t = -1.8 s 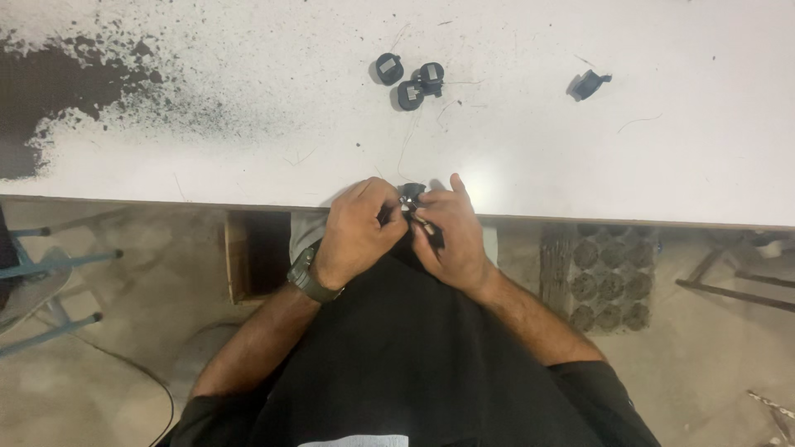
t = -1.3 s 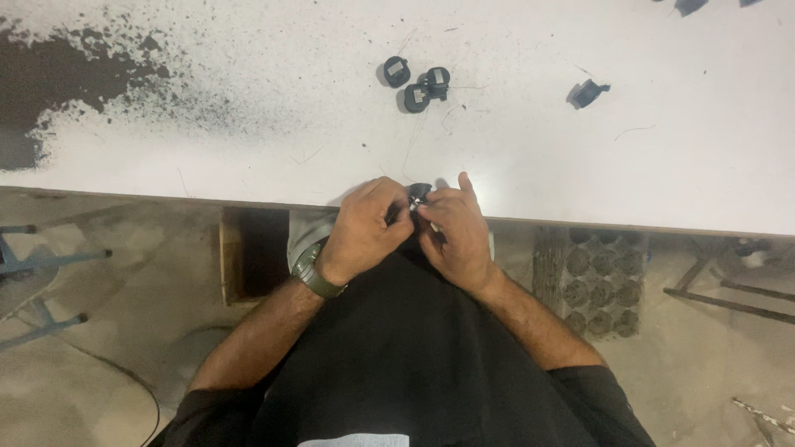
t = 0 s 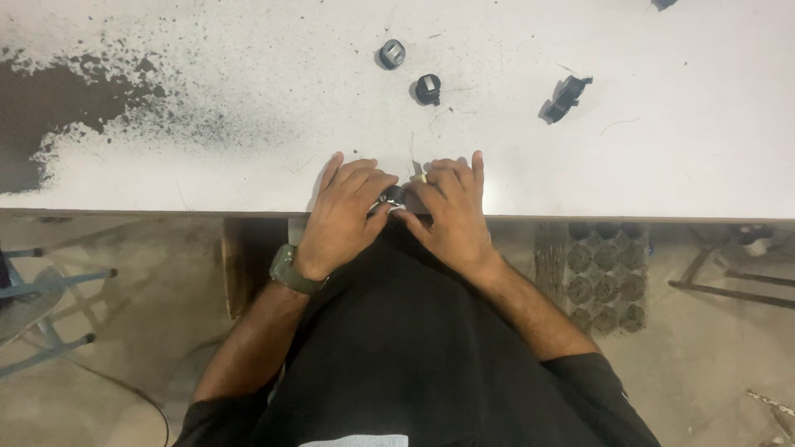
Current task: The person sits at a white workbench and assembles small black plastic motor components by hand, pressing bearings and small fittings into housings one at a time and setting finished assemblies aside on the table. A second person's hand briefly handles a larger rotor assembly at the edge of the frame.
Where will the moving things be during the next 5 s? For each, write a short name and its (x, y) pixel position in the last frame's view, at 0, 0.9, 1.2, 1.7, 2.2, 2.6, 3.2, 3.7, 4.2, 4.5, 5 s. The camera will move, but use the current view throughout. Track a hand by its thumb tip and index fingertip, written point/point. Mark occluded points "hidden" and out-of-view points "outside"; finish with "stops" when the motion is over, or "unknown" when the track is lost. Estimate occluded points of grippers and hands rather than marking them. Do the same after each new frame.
small black coil bobbin: (393, 199) (400, 191) (409, 193) (405, 194) (406, 196) (405, 196) (404, 198) (405, 200) (413, 201) (412, 197) (404, 201)
small blade with taped handle: (421, 174) (421, 170) (430, 173) (447, 188) (424, 225) (422, 225) (425, 231) (420, 232) (429, 197) (435, 175) (429, 181)
left hand: (386, 208)/(392, 178) (393, 211)/(408, 172) (400, 212)/(403, 200) (388, 254)/(374, 221) (394, 212)/(394, 202) (392, 212)/(391, 212) (392, 207)/(392, 205) (392, 213)/(394, 208) (399, 210)/(390, 190) (390, 204)/(387, 197) (384, 210)/(384, 206)
right hand: (403, 216)/(410, 188) (404, 210)/(413, 181) (411, 210)/(421, 186) (431, 204)/(432, 196) (415, 220)/(418, 206) (414, 222)/(413, 210) (415, 221)/(416, 217) (413, 220)/(411, 220) (441, 209)/(429, 200) (411, 211)/(420, 186) (408, 217)/(415, 194)

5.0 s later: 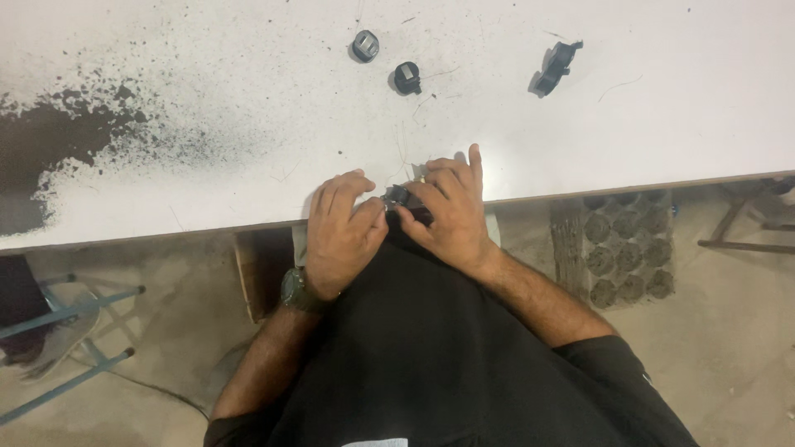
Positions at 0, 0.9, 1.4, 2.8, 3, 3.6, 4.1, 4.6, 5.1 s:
small black coil bobbin: (396, 196) (402, 196) (419, 180) (519, 106) stops
small black coil bobbin: (407, 77) (407, 77) (407, 77) (400, 185) stops
small blade with taped handle: (421, 173) (418, 222) (436, 210) (422, 167) (422, 169) (422, 173) (421, 215) stops
left hand: (378, 208)/(376, 204) (388, 208)/(379, 205) (401, 198)/(393, 192) (391, 207)/(394, 195) (369, 219)/(369, 213) (389, 201)/(386, 194) stops
right hand: (404, 212)/(407, 188) (412, 222)/(413, 207) (428, 209)/(424, 191) (408, 203)/(417, 181) (407, 205)/(418, 187) (404, 207)/(419, 189) (416, 215)/(415, 203) (410, 213)/(410, 202) (409, 213)/(410, 203)

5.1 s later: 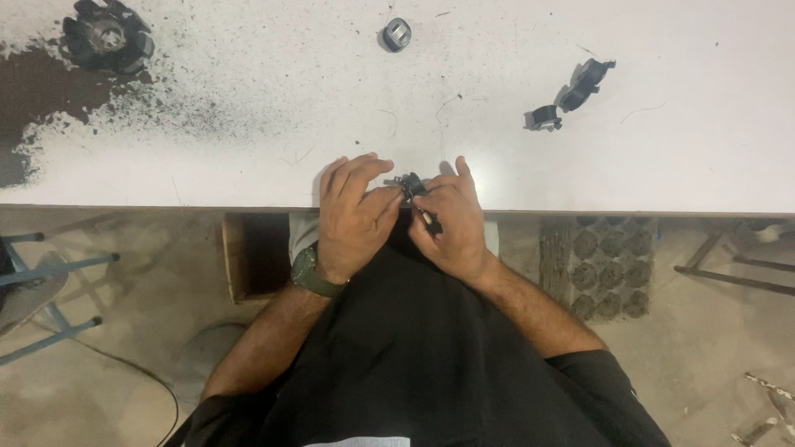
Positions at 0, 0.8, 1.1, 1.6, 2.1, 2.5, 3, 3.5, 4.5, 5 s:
small black coil bobbin: (410, 185) (406, 184) (408, 184) (407, 188) (410, 188) (411, 191) (407, 191) (411, 192) (586, 30) (586, 30)
small black coil bobbin: (395, 35) (395, 35) (395, 35) (395, 35) (395, 35) (395, 35) (395, 35) (395, 35) (398, 104) (400, 190)
small blade with taped handle: (426, 217) (423, 218) (437, 164) (428, 169) (427, 168) (421, 171) (426, 168) (426, 221) (483, 151) (416, 167)
left hand: (396, 198)/(396, 191) (392, 202)/(394, 195) (395, 197)/(385, 164) (381, 194)/(380, 188) (394, 206)/(391, 208) (392, 181)/(389, 179) (382, 199)/(380, 194) (394, 207)/(391, 202) (399, 116)/(400, 95) (365, 204)/(396, 179)
right hand: (418, 212)/(421, 202) (417, 212)/(414, 204) (418, 205)/(430, 176) (408, 205)/(419, 183) (405, 204)/(418, 184) (405, 211)/(414, 185) (409, 209)/(419, 182) (420, 219)/(421, 206) (487, 174)/(479, 162) (400, 207)/(413, 182)

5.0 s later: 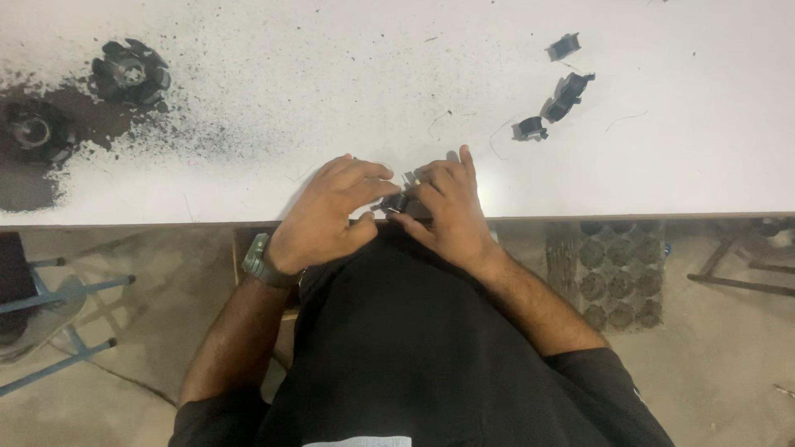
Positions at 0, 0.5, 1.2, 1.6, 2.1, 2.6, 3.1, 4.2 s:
small blade with taped handle: (412, 180) (426, 182) (420, 233) (420, 235) (424, 237) (421, 234) (411, 222) (432, 187)
left hand: (364, 216)/(393, 191) (391, 222)/(390, 213) (391, 218)/(388, 218) (393, 219)/(390, 214) (388, 220)/(386, 216) (395, 216)/(392, 213) (386, 215)/(386, 210) (377, 222)/(365, 195)
right hand: (399, 218)/(410, 194) (406, 223)/(418, 197) (413, 228)/(413, 221) (412, 230)/(412, 223) (414, 228)/(416, 225) (412, 229)/(412, 223) (411, 233)/(414, 231) (424, 215)/(421, 196)

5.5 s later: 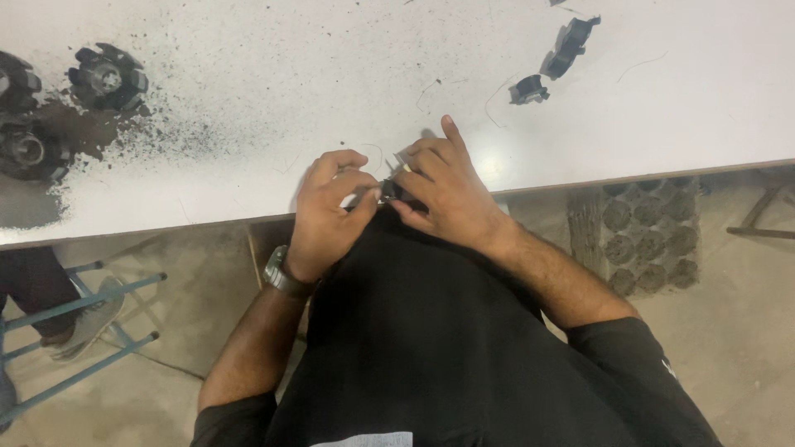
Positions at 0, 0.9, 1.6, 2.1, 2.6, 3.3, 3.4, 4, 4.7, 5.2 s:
small blade with taped handle: (402, 164) (420, 213) (602, 130) (606, 108) (316, 241) (457, 137) (477, 133) (461, 155) (436, 181) (431, 178)
round black stator with metal hub: (107, 78) (107, 78) (107, 78) (107, 78) (107, 78) (283, 94) (328, 108) (398, 164) stops
round black stator with metal hub: (11, 82) (11, 82) (11, 82) (11, 82) (11, 82) (243, 39) (384, 37) stops
left hand: (374, 192)/(372, 185) (387, 199)/(382, 196) (560, 128)/(582, 46) (476, 159)/(494, 117) (145, 161)/(67, 138) (301, 106)/(252, 19) (333, 110)/(264, 32) (396, 195)/(407, 117) (401, 172)/(397, 159) (409, 178)/(404, 167)
right hand: (398, 205)/(400, 182) (415, 212)/(408, 198) (597, 137)/(606, 133) (600, 119)/(599, 116) (320, 255)/(321, 245) (458, 148)/(455, 145) (476, 142)/(474, 137) (462, 166)/(475, 147) (428, 178)/(434, 166) (424, 177)/(426, 164)

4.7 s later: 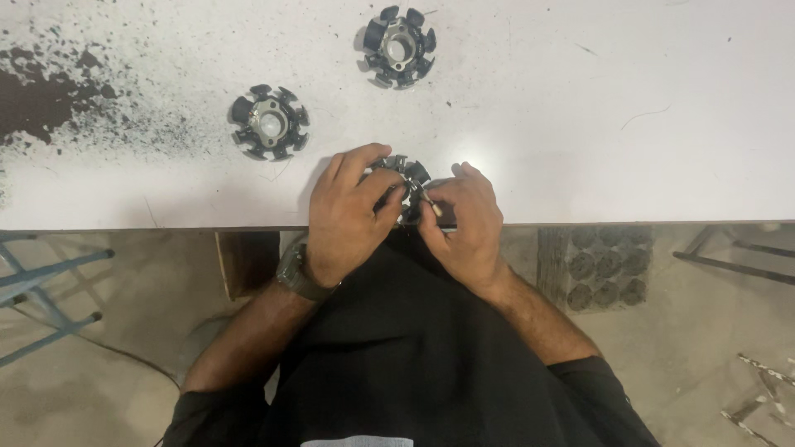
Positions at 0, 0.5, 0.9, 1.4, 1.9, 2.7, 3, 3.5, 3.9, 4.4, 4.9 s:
small blade with taped handle: (434, 206) (429, 204) (431, 202) (429, 201) (435, 194) (432, 200) (425, 210) (422, 215) (426, 205) (562, 127) (441, 189)
round black stator with metal hub: (397, 190) (397, 188) (397, 187) (396, 188) (396, 192) (396, 195) (396, 199) (398, 202) (401, 200) (538, 129) (551, 126)
round black stator with metal hub: (268, 123) (268, 123) (268, 123) (268, 123) (268, 123) (268, 123) (268, 123) (268, 123) (268, 123) (344, 159) (388, 191)
left hand: (397, 192)/(395, 179) (406, 200)/(403, 189) (400, 191)/(392, 188) (397, 188)/(392, 184) (396, 180)/(397, 154) (387, 180)/(388, 168) (385, 188)/(384, 178) (381, 202)/(380, 186) (388, 207)/(387, 189) (358, 188)/(336, 93) (403, 206)/(378, 189)
right hand: (425, 201)/(434, 192) (422, 201)/(426, 190) (424, 202)/(428, 189) (424, 198)/(425, 189) (428, 189)/(434, 181) (421, 196)/(427, 188) (412, 206)/(418, 198) (409, 211)/(413, 202) (420, 204)/(422, 196) (554, 125)/(567, 120) (433, 189)/(443, 179)

